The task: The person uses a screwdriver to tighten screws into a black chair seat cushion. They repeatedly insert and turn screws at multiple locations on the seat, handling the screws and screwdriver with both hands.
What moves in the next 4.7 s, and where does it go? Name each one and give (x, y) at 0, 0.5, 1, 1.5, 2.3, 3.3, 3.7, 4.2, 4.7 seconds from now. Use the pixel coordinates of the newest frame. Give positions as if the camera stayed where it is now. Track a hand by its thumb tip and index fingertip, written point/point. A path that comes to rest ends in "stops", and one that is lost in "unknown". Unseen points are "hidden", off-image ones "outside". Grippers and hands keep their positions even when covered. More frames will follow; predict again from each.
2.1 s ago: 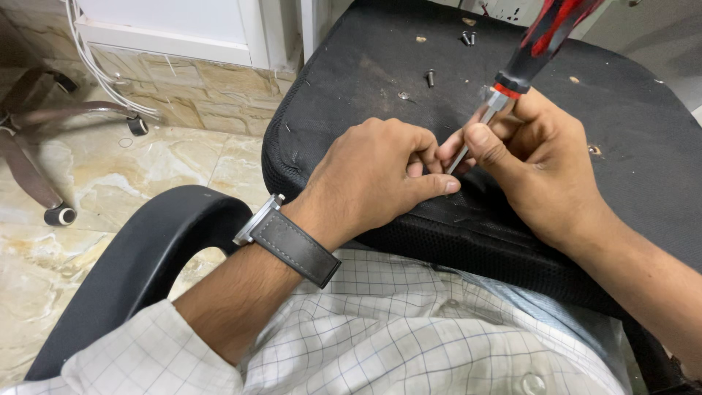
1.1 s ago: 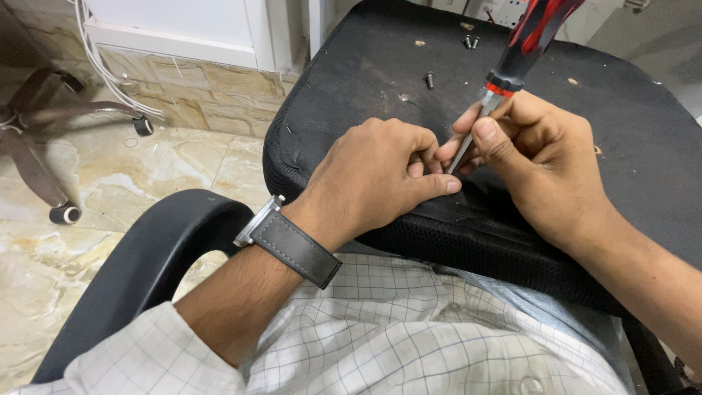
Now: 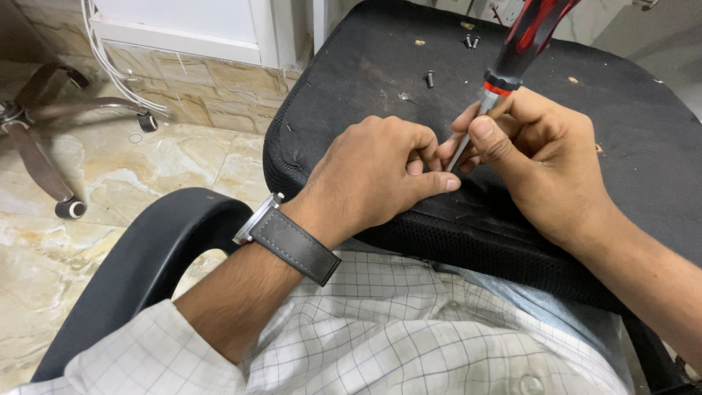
red and black screwdriver: (502, 80) (501, 82) (500, 82) (505, 83) (509, 81) (507, 82) (514, 84) (512, 84) (517, 81)
right hand: (477, 123)/(463, 129) (475, 126)/(462, 132) (473, 126)/(461, 128) (476, 127)/(463, 130) (471, 135)/(459, 130) (465, 136)/(458, 132) (464, 134)/(462, 133) (469, 134)/(464, 125) (472, 132)/(465, 127)

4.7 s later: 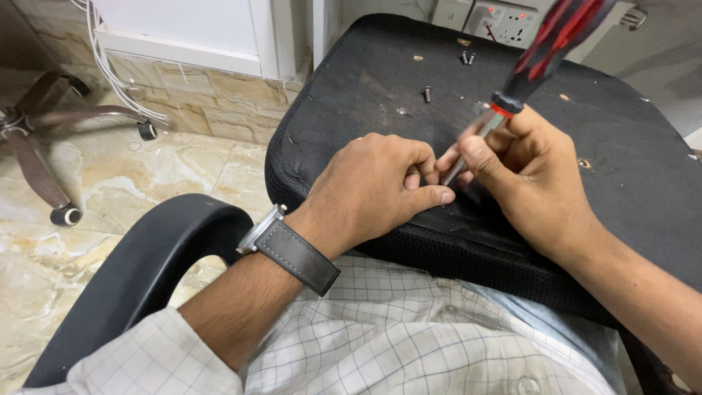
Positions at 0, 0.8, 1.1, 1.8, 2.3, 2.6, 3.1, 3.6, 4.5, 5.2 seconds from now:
red and black screwdriver: (512, 94) (515, 98) (507, 95) (501, 97) (514, 99) (512, 97) (501, 94) stops
right hand: (469, 143)/(462, 138) (480, 133)/(461, 145) (480, 132)/(450, 140) (467, 141)/(460, 153) (484, 132)/(442, 131) (494, 140)/(443, 131) (477, 139)/(452, 150) (491, 136)/(455, 154) (479, 135)/(448, 146) (468, 144)/(454, 145)

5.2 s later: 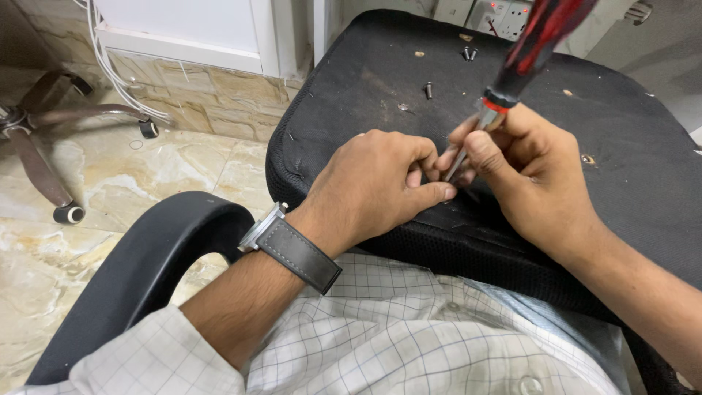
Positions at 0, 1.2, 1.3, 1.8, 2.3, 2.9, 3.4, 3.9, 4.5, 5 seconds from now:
red and black screwdriver: (505, 91) (516, 94) (517, 93) (517, 92) (510, 90) (505, 92) (516, 93) (516, 94) (506, 91) (521, 74)
right hand: (472, 140)/(458, 141) (471, 139)/(467, 134) (472, 137)/(469, 135) (470, 138)/(465, 137) (471, 141)/(460, 133) (471, 139)/(462, 147) (470, 144)/(464, 144) (469, 143)/(457, 138) (461, 146)/(449, 141) (490, 120)/(473, 142)

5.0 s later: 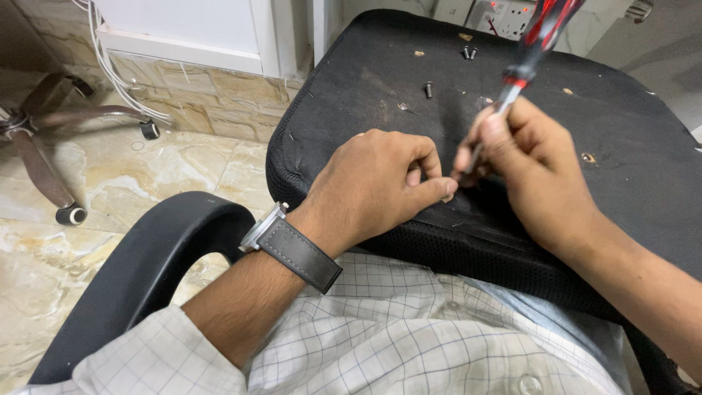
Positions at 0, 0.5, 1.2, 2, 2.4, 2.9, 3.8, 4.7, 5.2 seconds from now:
red and black screwdriver: (519, 75) (544, 68) (567, 78) (598, 79) (602, 76) (641, 82) (577, 128) (577, 127) (571, 130)
black chair seat cushion: (482, 156) (482, 156) (482, 156) (482, 156) (482, 156) (482, 156) (493, 146) stops
black screw: (428, 90) (428, 90) (428, 90) (428, 90) (428, 90) (428, 90) (428, 90) (405, 118) hidden
left hand: (456, 187)/(427, 194) (460, 135)/(435, 123) (494, 71)/(496, 30) (462, 83)/(462, 82) (464, 129)/(448, 118) (421, 143)/(404, 68) (408, 143)/(393, 124) (398, 117)/(380, 75) (428, 124)/(399, 84)
right hand: (489, 120)/(472, 142) (547, 94)/(537, 120) (557, 116)/(545, 140) (593, 111)/(574, 127) (594, 107)/(584, 127) (653, 116)/(636, 129) (606, 166)/(619, 177) (622, 143)/(645, 156) (602, 162)/(628, 169)

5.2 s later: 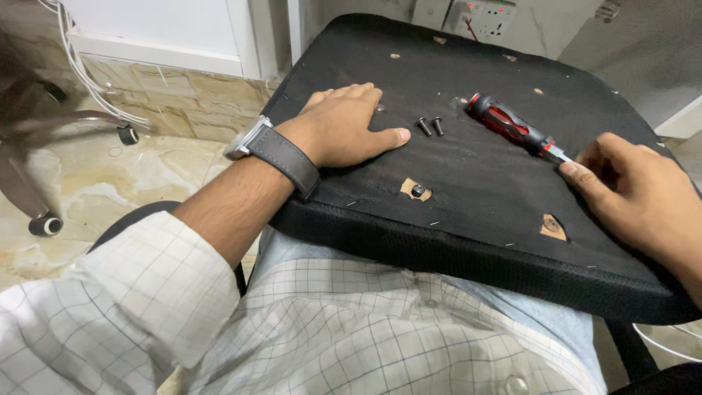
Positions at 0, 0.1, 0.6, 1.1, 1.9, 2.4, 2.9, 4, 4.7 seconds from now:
red and black screwdriver: (535, 142) (534, 142) (534, 145) (540, 141) (639, 140) (664, 128) (659, 173) (625, 107) (642, 158)
black chair seat cushion: (466, 154) (464, 152) (464, 155) (469, 156) (480, 160) (488, 146) (478, 144) (475, 142) (444, 176)
left hand: (400, 138)/(373, 101) (395, 136)/(353, 97) (380, 115)/(332, 84) (389, 119)/(376, 119) (338, 143)/(302, 109) (331, 114)/(317, 113) (296, 31)/(290, 39) (610, 313)/(574, 222) (353, 105)/(314, 85)
right hand: (564, 171)/(588, 177) (561, 170)/(586, 175) (560, 172)/(581, 174) (577, 169)/(584, 166) (648, 157)/(656, 174) (667, 144)/(656, 163) (657, 194)/(676, 219) (637, 124)/(649, 144) (654, 179)/(671, 209)

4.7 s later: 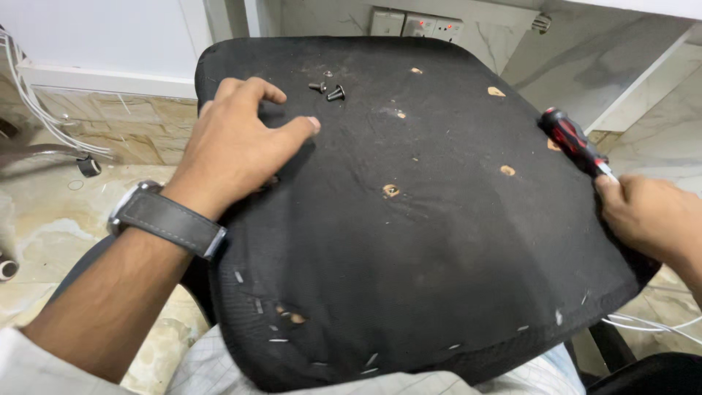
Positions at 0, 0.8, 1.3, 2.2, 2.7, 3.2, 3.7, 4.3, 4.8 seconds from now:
red and black screwdriver: (592, 161) (618, 241) (553, 217) (465, 149) (496, 119) (495, 116) (513, 107) (354, 45) (398, 49)
black chair seat cushion: (411, 187) (378, 206) (365, 205) stops
left hand: (309, 125)/(275, 106) (284, 75)/(271, 98) (327, 124)/(313, 78) (312, 109)/(313, 113) (311, 114)/(310, 110) (294, 145)/(297, 147) (324, 185)/(321, 173) (332, 205)/(316, 186) (354, 230)/(342, 209)
right hand: (604, 181)/(623, 208) (621, 276)/(631, 281) (583, 268)/(605, 275) (487, 176)/(501, 210) (519, 148)/(519, 177) (515, 141)/(511, 173) (497, 126)/(497, 149) (329, 94)/(328, 119) (362, 98)/(363, 113)

